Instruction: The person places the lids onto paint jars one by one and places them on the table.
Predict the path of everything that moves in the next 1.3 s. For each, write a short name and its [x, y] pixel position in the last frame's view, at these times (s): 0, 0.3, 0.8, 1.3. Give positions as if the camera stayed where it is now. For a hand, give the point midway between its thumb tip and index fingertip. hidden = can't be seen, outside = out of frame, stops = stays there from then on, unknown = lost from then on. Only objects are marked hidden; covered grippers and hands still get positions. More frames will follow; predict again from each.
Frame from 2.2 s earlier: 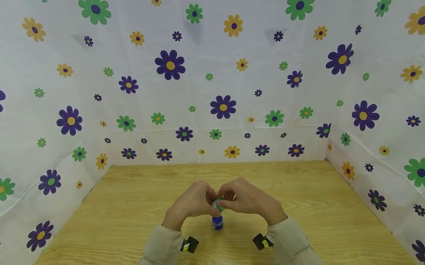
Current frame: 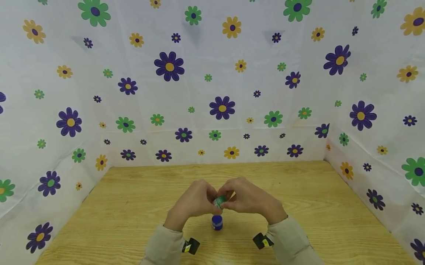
small green paint jar: [218, 202] [221, 201] [236, 201] [244, 201]
green jar lid: [222, 200] [225, 199] [238, 197] [245, 197]
left hand: [214, 204] [218, 200] [229, 198] [237, 198]
right hand: [212, 199] [218, 191] [235, 179] [238, 178]

